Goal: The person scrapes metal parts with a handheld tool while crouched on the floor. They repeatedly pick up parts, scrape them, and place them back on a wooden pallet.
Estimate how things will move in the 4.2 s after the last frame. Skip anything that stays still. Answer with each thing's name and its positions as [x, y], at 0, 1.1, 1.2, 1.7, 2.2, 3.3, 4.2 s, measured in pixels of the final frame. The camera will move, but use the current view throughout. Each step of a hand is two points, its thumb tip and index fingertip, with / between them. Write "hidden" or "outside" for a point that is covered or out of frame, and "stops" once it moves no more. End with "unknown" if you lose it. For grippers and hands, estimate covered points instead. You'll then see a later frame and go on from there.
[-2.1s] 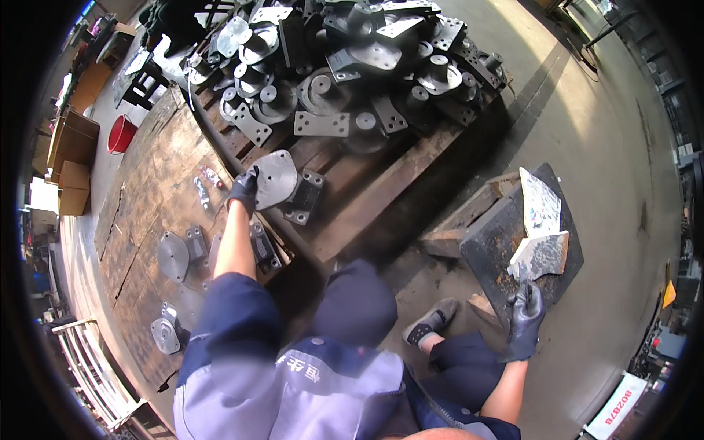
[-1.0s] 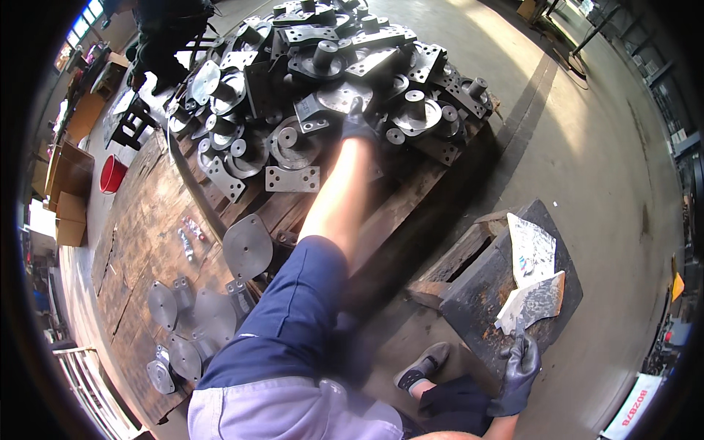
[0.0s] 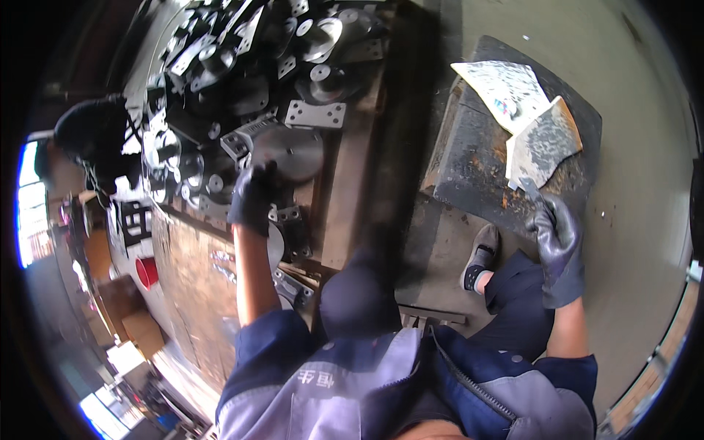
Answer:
small metal scraper: [530, 189] [485, 131] [486, 153] [452, 209] [446, 188] [565, 147] [557, 136]
metal bracket with oval plate: [280, 148] [435, 170] [437, 159] [458, 152] [446, 172] [426, 144] [423, 149]
left hand: [279, 173]/[277, 171] [402, 130]/[399, 125] [423, 119]/[415, 112] [419, 100]/[411, 103] [389, 148]/[392, 151] [379, 119]/[374, 130] [377, 119]/[378, 134]
right hand: [544, 214]/[538, 195] [494, 150]/[491, 138] [503, 174]/[499, 169] [453, 201]/[443, 194] [435, 210]/[426, 201] [572, 159]/[571, 157] [560, 152]/[559, 140]

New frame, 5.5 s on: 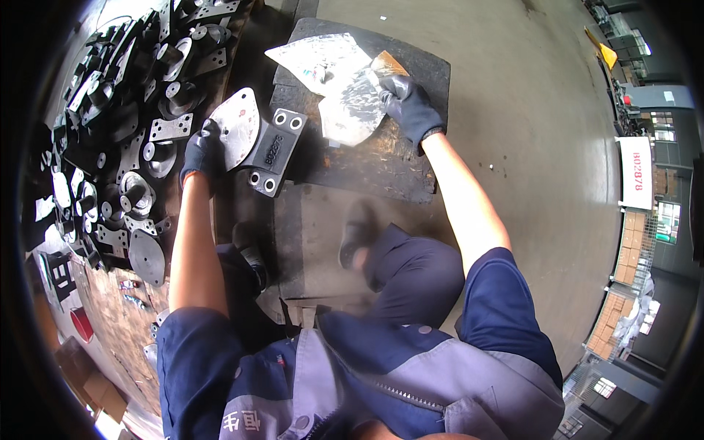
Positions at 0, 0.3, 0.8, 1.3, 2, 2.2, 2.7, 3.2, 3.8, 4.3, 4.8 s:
small metal scraper: [375, 82] [380, 74] [373, 78] [369, 81] [380, 90] [374, 94] [320, 113] [298, 131] [303, 129] [296, 134] [294, 146]
metal bracket with oval plate: [253, 139] [251, 140] [253, 139] [255, 139] [257, 138] [258, 138] [269, 132] stops
left hand: [210, 122]/[217, 138] [209, 122]/[218, 137] [210, 121]/[218, 133] [209, 121]/[217, 133] [212, 121]/[219, 133] [214, 119]/[221, 133] [223, 120]/[221, 135] stops
right hand: [383, 94]/[381, 86] [387, 89]/[384, 79] [388, 91]/[379, 77] [381, 92]/[377, 81] [388, 100]/[383, 89] [384, 105]/[376, 92] [338, 125]/[330, 122] [322, 141]/[301, 132] [329, 122]/[329, 120] [318, 142]/[307, 134] [317, 155]/[304, 152]

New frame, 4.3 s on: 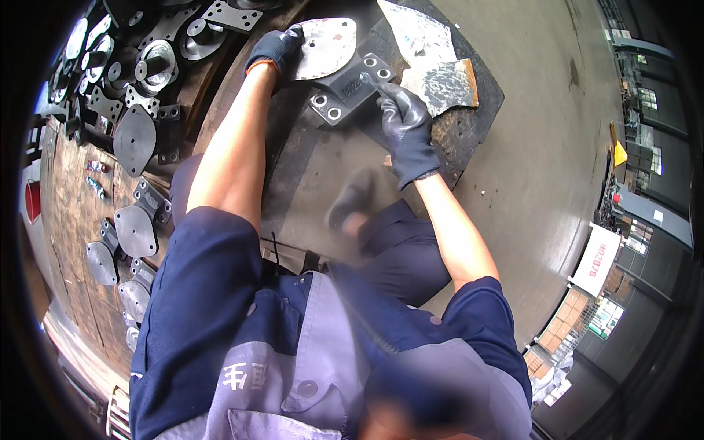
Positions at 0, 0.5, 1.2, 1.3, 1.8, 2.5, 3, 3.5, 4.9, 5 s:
small metal scraper: [372, 84] [366, 93] [360, 110] [391, 96] [446, 98] [449, 99] [448, 84] [454, 76] [375, 88] [372, 93]
metal bracket with oval plate: [333, 67] [333, 67] [333, 64] [330, 66] [320, 67] [316, 66] [310, 65] [311, 67] [333, 67] [334, 67]
left hand: [300, 30]/[286, 43] [301, 31]/[287, 42] [297, 31]/[284, 44] [297, 31]/[283, 43] [289, 30]/[275, 47] [286, 27]/[278, 46] [281, 28]/[275, 47] [285, 29]/[276, 46] [298, 30]/[285, 44] [298, 30]/[286, 44]
right hand: [387, 101]/[383, 89] [382, 111]/[371, 103] [375, 123]/[370, 114] [400, 113]/[401, 101] [447, 107]/[446, 101] [446, 110]/[444, 102] [448, 98]/[449, 89] [453, 96]/[452, 85] [393, 106]/[384, 96] [391, 111]/[382, 104]

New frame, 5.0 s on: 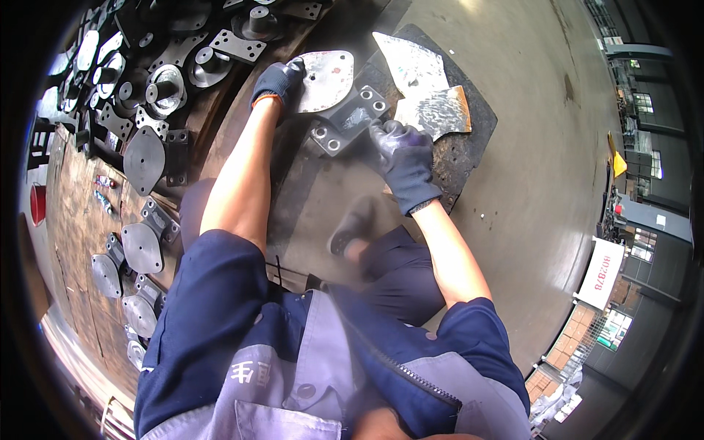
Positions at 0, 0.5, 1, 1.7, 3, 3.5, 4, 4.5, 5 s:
small metal scraper: [368, 123] [376, 114] [363, 127] [345, 140] [370, 123] [366, 121] [353, 132] [365, 129] [346, 138]
right hand: [387, 139]/[378, 133] [389, 132]/[383, 119] [371, 136]/[373, 139] [358, 162]/[351, 147] [377, 136]/[378, 132] [373, 128]/[372, 131] [364, 158]/[355, 141] [368, 146]/[369, 142] [358, 161]/[352, 142]

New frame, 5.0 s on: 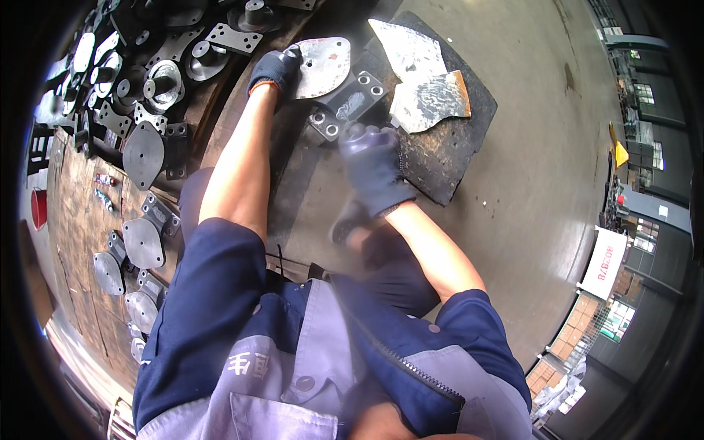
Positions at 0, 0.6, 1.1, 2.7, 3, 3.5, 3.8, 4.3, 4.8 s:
small metal scraper: [344, 124] [364, 112] [367, 107] [349, 121] [356, 114] [370, 101] [372, 102] [353, 113] [341, 129]
right hand: [357, 146]/[350, 128] [363, 116]/[374, 118] [379, 120]/[377, 114] [359, 140]/[353, 126] [361, 122]/[364, 125] [378, 111]/[381, 113] [383, 110]/[382, 111] [372, 132]/[361, 117] [351, 149]/[346, 133]

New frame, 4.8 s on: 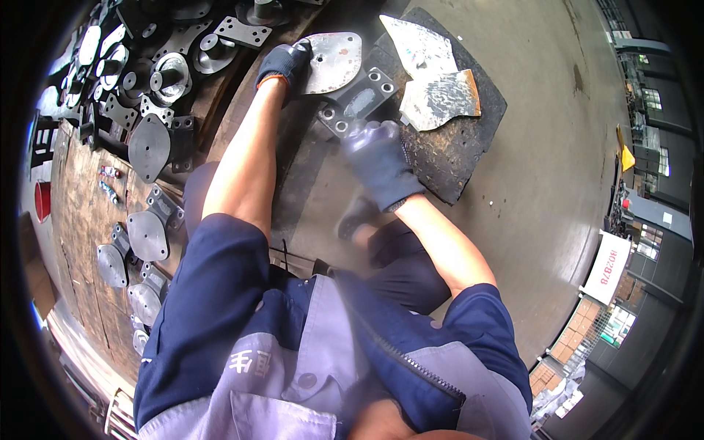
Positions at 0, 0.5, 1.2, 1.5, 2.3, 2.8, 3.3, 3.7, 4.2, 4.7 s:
small metal scraper: [350, 125] [390, 134] [418, 138] [416, 103] [501, 130] [514, 144] [463, 128] [452, 157] [440, 151] [438, 154]
metal bracket with oval plate: [340, 81] [346, 78] [241, 94] [199, 107] [200, 119] stops
putty-smeared board with orange edge: [440, 99] [440, 99] [440, 99] [440, 99] [440, 99] [454, 100] [462, 110] [427, 146] [403, 147] [398, 143]
left hand: [307, 47]/[295, 57] [327, 44]/[325, 51] [227, 33]/[214, 45] [187, 80]/[178, 84] [249, 52]/[244, 44] [418, 108]/[408, 88] [441, 113]/[427, 111] [384, 184]/[385, 162] [369, 158]/[368, 161] [368, 155]/[367, 154]
right hand: [360, 146]/[355, 129] [406, 130]/[403, 126] [430, 130]/[425, 123] [421, 129]/[412, 118] [499, 149]/[497, 141] [506, 158]/[503, 149] [458, 128]/[456, 125] [449, 169]/[444, 167] [446, 163]/[446, 162] [439, 166]/[440, 169]

